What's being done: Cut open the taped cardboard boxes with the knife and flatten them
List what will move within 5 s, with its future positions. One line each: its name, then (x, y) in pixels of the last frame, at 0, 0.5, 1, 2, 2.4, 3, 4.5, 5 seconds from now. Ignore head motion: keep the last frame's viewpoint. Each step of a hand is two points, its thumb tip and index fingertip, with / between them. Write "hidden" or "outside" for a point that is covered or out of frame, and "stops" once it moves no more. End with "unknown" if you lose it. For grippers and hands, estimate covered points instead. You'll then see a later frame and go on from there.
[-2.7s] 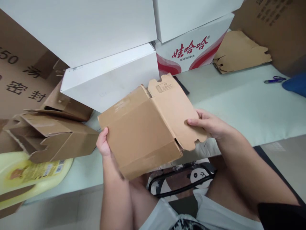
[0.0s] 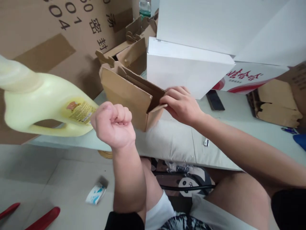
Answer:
brown cardboard box with notched flaps: (131, 95) (202, 128) (202, 127) (202, 131) (203, 130) (203, 130) (199, 131) (199, 133)
white utility knife: (207, 142) (207, 142) (207, 142) (207, 142) (207, 142) (207, 142) (209, 127) (284, 125)
left hand: (119, 100)/(110, 124) (207, 110)/(190, 92) (205, 112)/(196, 92) (203, 117)/(198, 105) (203, 116)/(198, 106) (201, 116)/(199, 106) (200, 115)/(199, 106) (191, 121)/(194, 99)
right hand: (162, 104)/(159, 104) (241, 158)/(227, 149) (233, 141)/(234, 136) (228, 128)/(227, 130) (224, 137)/(225, 136) (227, 129)/(226, 131) (208, 132)/(207, 129) (254, 122)/(258, 118)

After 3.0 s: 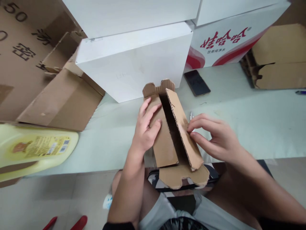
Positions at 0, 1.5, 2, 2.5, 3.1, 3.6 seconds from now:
brown cardboard box with notched flaps: (173, 133) (173, 133) (176, 134) (191, 137) (198, 144) (203, 144)
white utility knife: (191, 118) (192, 120) (259, 115) (265, 131) (224, 147) (265, 134)
left hand: (160, 120)/(161, 105) (160, 119)/(161, 106) (157, 125)/(148, 100) (171, 128)/(161, 103) (177, 134)/(172, 105) (180, 130)/(176, 107)
right hand: (191, 131)/(189, 135) (191, 127)/(191, 122) (223, 114)/(228, 107) (253, 122)/(242, 122) (206, 138)/(202, 141) (269, 146)/(247, 137)

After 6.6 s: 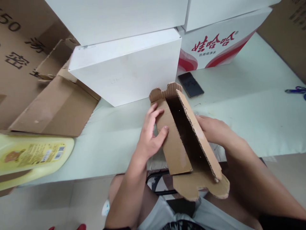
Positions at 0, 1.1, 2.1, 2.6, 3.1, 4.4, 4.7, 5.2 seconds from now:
left hand: (168, 127)/(165, 112) (161, 133)/(162, 142) (144, 114)/(146, 114) (132, 116)/(141, 114) (127, 118)/(138, 115) (131, 117)/(141, 114) (133, 116)/(142, 114) (135, 116)/(146, 115)

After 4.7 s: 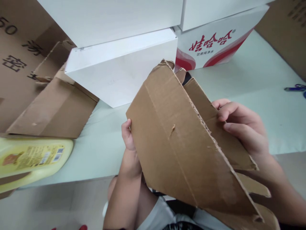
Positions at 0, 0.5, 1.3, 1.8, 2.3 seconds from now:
brown cardboard box with notched flaps: (186, 144) (183, 141) (180, 140) (178, 140) (174, 139)
left hand: (130, 117)/(140, 114) (133, 117)/(144, 115) (130, 116)/(138, 112) (128, 116)/(136, 114) (125, 117)/(133, 114)
right hand: (220, 126)/(223, 124) (210, 128)/(213, 130) (211, 127)/(214, 129) (208, 125)/(211, 128) (205, 127)/(207, 130)

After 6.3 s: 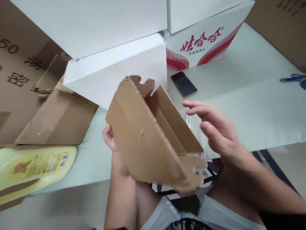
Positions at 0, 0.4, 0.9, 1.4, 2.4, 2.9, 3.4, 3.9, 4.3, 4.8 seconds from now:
brown cardboard box with notched flaps: (151, 134) (147, 110) (149, 107) (151, 101) (151, 114) (153, 115) (157, 110) (152, 114) (135, 113) (144, 113)
white utility knife: (188, 121) (188, 121) (188, 121) (188, 121) (188, 121) (188, 121) (188, 121) (188, 121) (188, 126) (230, 100)
left hand: (110, 120)/(118, 115) (109, 118)/(121, 113) (110, 128)/(118, 120) (117, 128)/(120, 121) (129, 127)/(126, 140) (134, 131)/(132, 146) (151, 135)/(144, 135) (124, 126)/(126, 129) (105, 127)/(111, 130) (117, 124)/(125, 131)
right hand: (198, 123)/(185, 117) (185, 117)/(190, 96) (184, 119)/(184, 95) (186, 137)/(190, 95) (174, 128)/(168, 118) (169, 134)/(168, 122) (175, 132)/(175, 120) (182, 125)/(179, 122) (187, 121)/(191, 117) (216, 106)/(214, 95)

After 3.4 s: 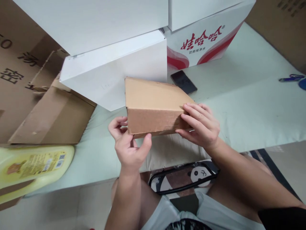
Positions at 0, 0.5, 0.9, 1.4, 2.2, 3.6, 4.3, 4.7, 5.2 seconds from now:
brown cardboard box with notched flaps: (158, 109) (152, 112) (135, 111) (144, 111) (164, 112) (166, 113) (166, 113) (157, 114) (149, 116)
white utility knife: (188, 131) (188, 131) (188, 125) (233, 98) (202, 140) (207, 139) (206, 138) (223, 133) (263, 142)
left hand: (151, 134)/(144, 134) (123, 124)/(125, 127) (104, 125)/(110, 129) (117, 122)/(124, 130) (141, 125)/(143, 128) (143, 126)/(143, 130) (144, 127)/(143, 134) (130, 127)/(133, 137) (112, 125)/(114, 121)
right hand: (175, 131)/(176, 118) (183, 124)/(180, 120) (187, 120)/(191, 116) (217, 105)/(215, 93) (179, 138)/(180, 135) (182, 134)/(180, 136) (181, 134)/(180, 135) (191, 126)/(192, 127) (207, 143)/(210, 157)

